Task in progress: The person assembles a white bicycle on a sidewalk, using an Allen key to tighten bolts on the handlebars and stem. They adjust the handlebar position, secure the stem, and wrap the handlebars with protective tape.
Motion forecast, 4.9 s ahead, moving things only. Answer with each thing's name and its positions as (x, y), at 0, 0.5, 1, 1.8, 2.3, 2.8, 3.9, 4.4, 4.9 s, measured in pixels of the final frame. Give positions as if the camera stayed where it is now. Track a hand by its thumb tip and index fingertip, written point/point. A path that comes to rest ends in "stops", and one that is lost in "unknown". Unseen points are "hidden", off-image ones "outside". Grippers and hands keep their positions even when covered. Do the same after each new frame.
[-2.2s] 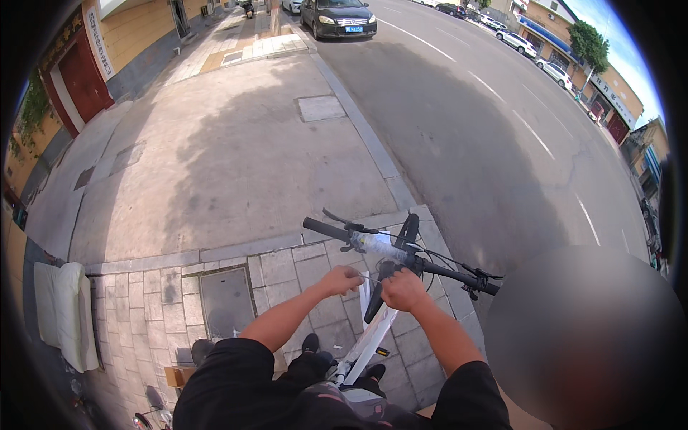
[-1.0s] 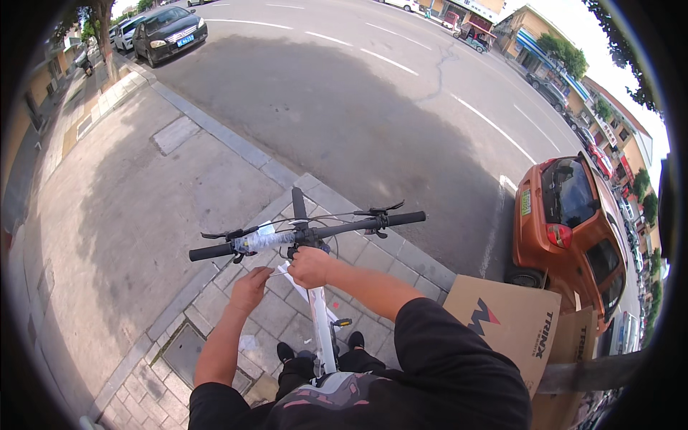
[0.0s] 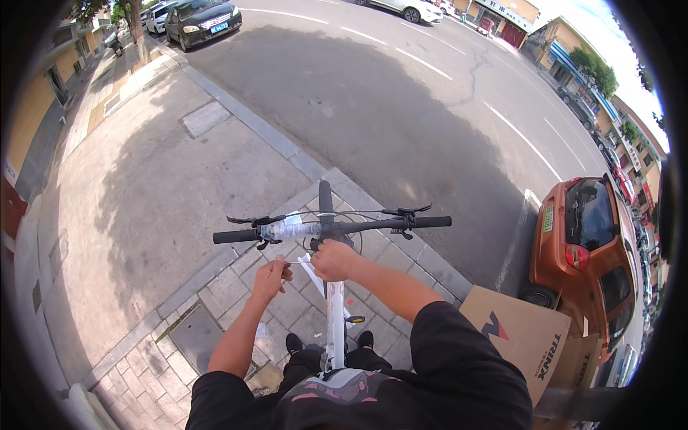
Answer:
white bicycle with black handlebars: (334, 288) (335, 289) (336, 287) (336, 286) (336, 284) (335, 285) (337, 272) (335, 268) (334, 253)
silver Allen key: (296, 263) (300, 264) (299, 259) (301, 256) (304, 255) (299, 258) (399, 192) (430, 190) (422, 174)
left hand: (286, 261)/(288, 266) (289, 266)/(291, 270) (292, 258)/(287, 266) (295, 257)/(298, 262) (298, 255)/(304, 253) (298, 261)/(301, 257) (255, 244)/(249, 223) (244, 233)/(249, 212) (245, 225)/(248, 207)
right hand: (318, 271)/(324, 266) (319, 271)/(324, 266) (321, 268)/(325, 264) (321, 266)/(325, 263) (323, 264)/(327, 261) (323, 266)/(327, 262) (400, 204)/(404, 204) (430, 197)/(436, 204) (425, 181)/(431, 189)

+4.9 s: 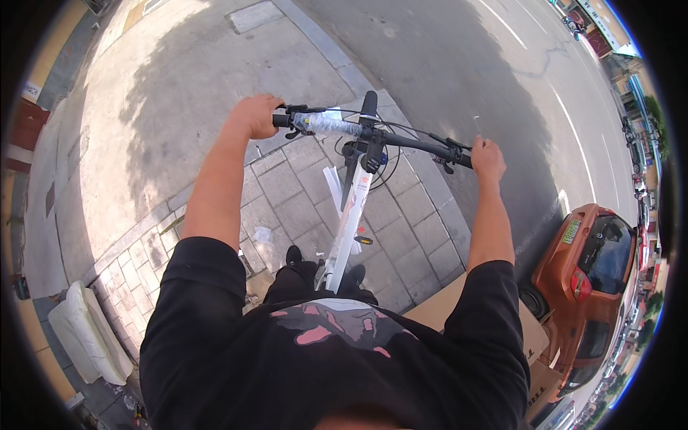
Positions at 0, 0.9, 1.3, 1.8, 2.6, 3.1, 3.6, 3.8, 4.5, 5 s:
white bicycle with black handlebars: (362, 177) (367, 192) (366, 200) (364, 194) (369, 155) (371, 154) (373, 156) (370, 159) (365, 165) (372, 161)
silver Allen key: (478, 127) (482, 147) (483, 149) (483, 141) (480, 111) (491, 107) (395, 159) (389, 151) (383, 152) (372, 187)
left hand: (272, 125)/(280, 107) (279, 136)/(285, 114) (275, 139)/(284, 118) (271, 130)/(280, 110) (282, 100)/(287, 87) (284, 98)/(285, 91) (284, 98)/(285, 90) (282, 98)/(285, 87) (278, 99)/(286, 81) (286, 98)/(292, 82)
right hand: (479, 136)/(481, 147) (483, 156)/(484, 164) (485, 158)/(487, 164) (484, 152)/(485, 158) (480, 118)/(483, 127) (486, 114)/(489, 118) (399, 162)/(397, 157) (391, 155)/(389, 154) (383, 156)/(379, 156) (377, 184)/(373, 188)

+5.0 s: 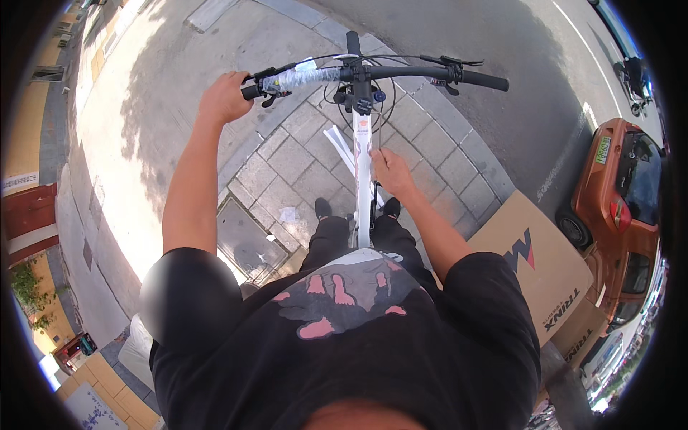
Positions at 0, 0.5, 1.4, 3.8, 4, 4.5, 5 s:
silver Allen key: (371, 154) (384, 68) (385, 72) (384, 65) (379, 46) (381, 75) (377, 128)
right hand: (374, 150)/(372, 154) (378, 61)/(393, 59) (401, 109)/(388, 107) (374, 62)/(393, 48) (368, 42)/(378, 28) (397, 113)/(390, 108) (395, 142)/(391, 134)

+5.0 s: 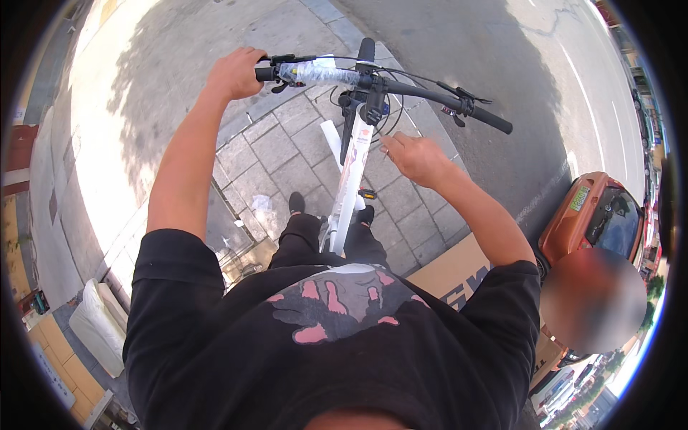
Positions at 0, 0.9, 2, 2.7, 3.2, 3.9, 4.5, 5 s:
silver Allen key: (381, 135) (372, 128) (375, 150) (388, 139) (385, 150) (426, 102) hidden hidden
right hand: (394, 153)/(392, 145) (374, 130)/(369, 128) (373, 153)/(374, 149) (381, 153)/(389, 140) (382, 152)/(391, 138) (405, 90)/(436, 77) (406, 57)/(434, 51) (400, 47)/(428, 44)

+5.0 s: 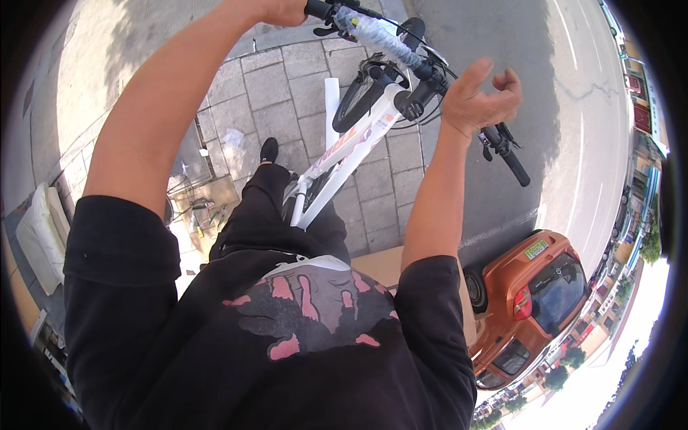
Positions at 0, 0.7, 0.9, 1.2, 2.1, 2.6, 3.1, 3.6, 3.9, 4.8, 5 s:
silver Allen key: hidden hidden hidden hidden (464, 103) (411, 146) (394, 136) (343, 130) (354, 126) (387, 109) (389, 110)
left hand: (301, 9)/outside (302, 7)/outside (302, 7)/outside (299, 7)/outside (296, 9)/outside (289, 10)/outside (354, 87)/(347, 91) (342, 94)/(351, 98) (370, 108)/(369, 114) (389, 108)/(387, 115) (393, 105)/(392, 110)
right hand: (477, 59)/(504, 72) (472, 50)/(499, 64) (471, 49)/(497, 63) (471, 48)/(496, 61) (451, 109)/(451, 105) (424, 153)/(419, 147) (405, 154)/(399, 137) (352, 145)/(342, 137) (452, 103)/(460, 93) stops

